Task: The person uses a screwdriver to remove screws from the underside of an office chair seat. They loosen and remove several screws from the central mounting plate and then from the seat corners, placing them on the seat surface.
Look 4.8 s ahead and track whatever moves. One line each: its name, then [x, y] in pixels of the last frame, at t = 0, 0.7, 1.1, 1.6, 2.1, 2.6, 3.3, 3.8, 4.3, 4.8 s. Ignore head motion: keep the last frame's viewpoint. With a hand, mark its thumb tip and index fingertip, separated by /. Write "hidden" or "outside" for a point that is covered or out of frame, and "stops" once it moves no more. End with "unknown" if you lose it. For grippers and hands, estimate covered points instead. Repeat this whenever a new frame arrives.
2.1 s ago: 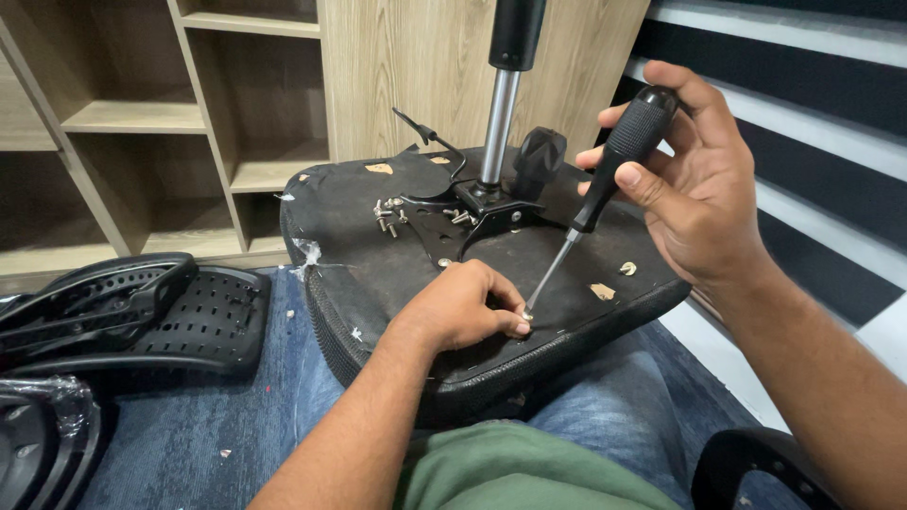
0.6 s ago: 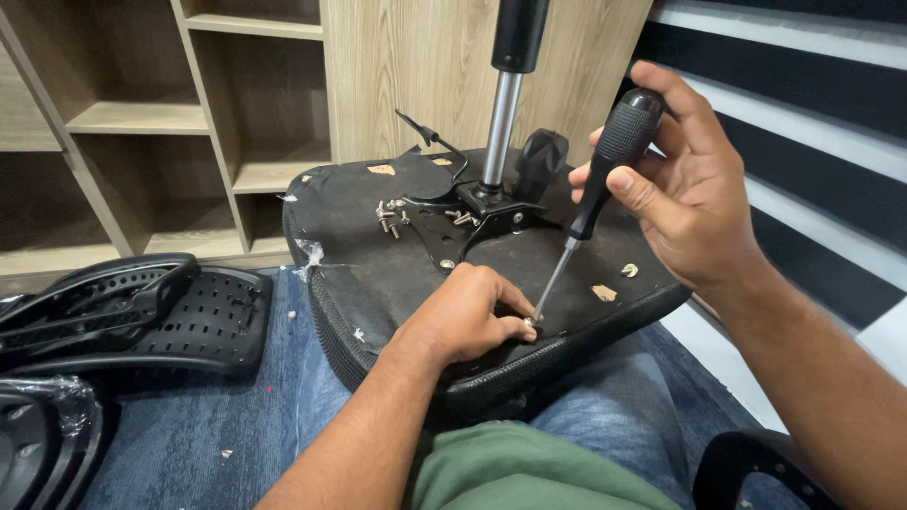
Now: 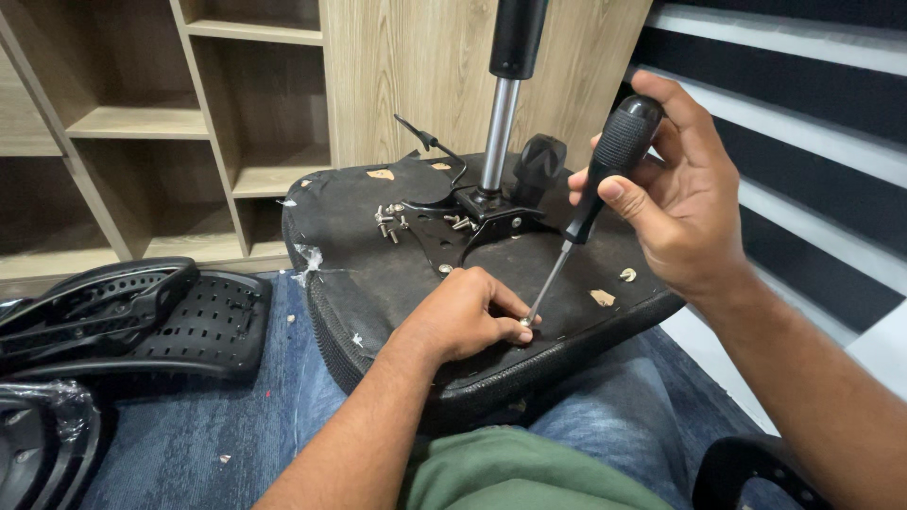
black-handled screwdriver: [591, 203] [590, 207] [588, 209] [591, 205] [597, 200] [598, 204] [595, 204] [601, 203] [578, 222] [632, 187]
left hand: [524, 338]/[533, 319] [526, 339]/[538, 321] [530, 337]/[538, 324] [549, 311]/[535, 297] [539, 314]/[531, 295] [538, 312]/[530, 294] [535, 314]/[530, 298] [534, 315]/[529, 295] stops
right hand: [601, 183]/[638, 83] [583, 191]/[634, 89] [583, 193]/[628, 96] [596, 179]/[641, 90] [607, 168]/[639, 89] [601, 176]/[637, 83] [621, 185]/[637, 100] [621, 177]/[636, 93] [583, 204]/[596, 121] [665, 142]/[690, 72]

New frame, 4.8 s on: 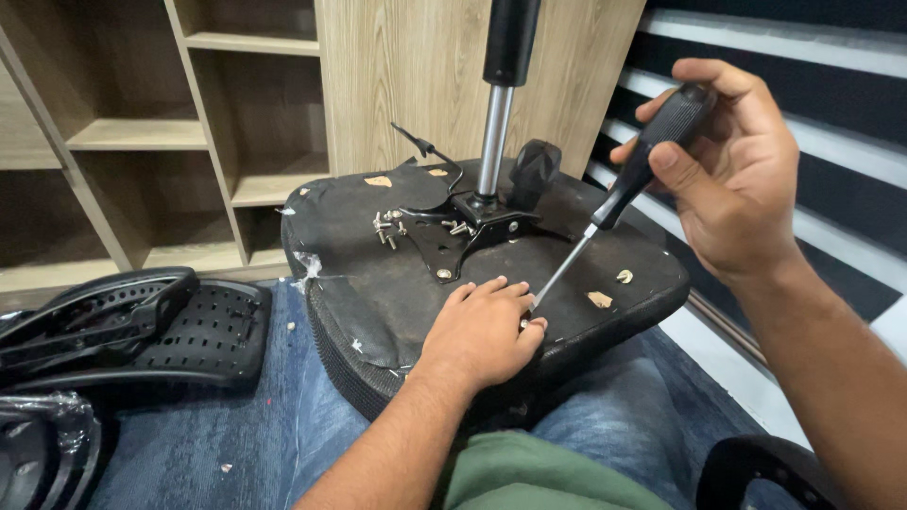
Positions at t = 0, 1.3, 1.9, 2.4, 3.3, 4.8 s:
black-handled screwdriver: [624, 191] [586, 211] [589, 213] stops
right hand: [655, 147]/[677, 77] [610, 190]/[629, 98] [616, 191]/[629, 103] [617, 182]/[618, 95] [605, 195]/[621, 111] [620, 175]/[616, 104]

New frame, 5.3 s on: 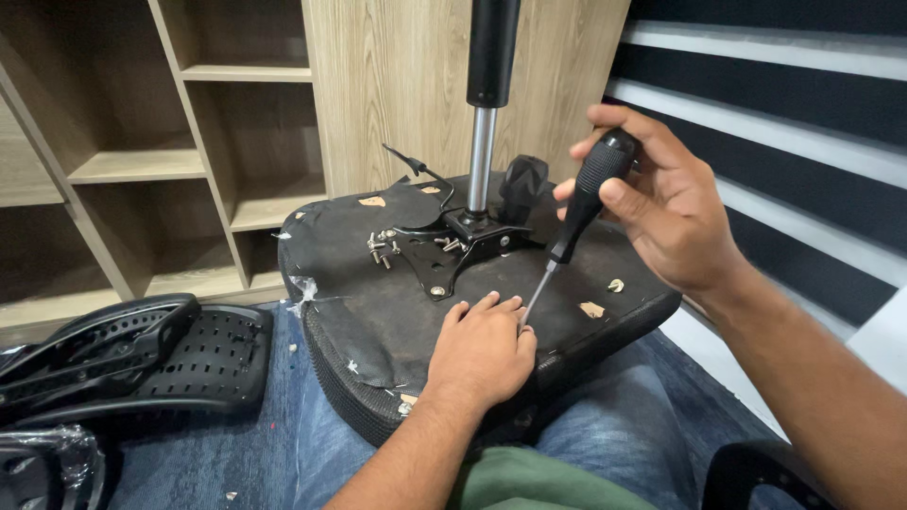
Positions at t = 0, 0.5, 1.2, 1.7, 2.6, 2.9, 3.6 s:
right hand: [604, 189]/[593, 120] [602, 186]/[592, 116] [594, 197]/[591, 128] [576, 203]/[587, 132] [594, 192]/[582, 121] [602, 186]/[584, 113] [591, 183]/[584, 123]

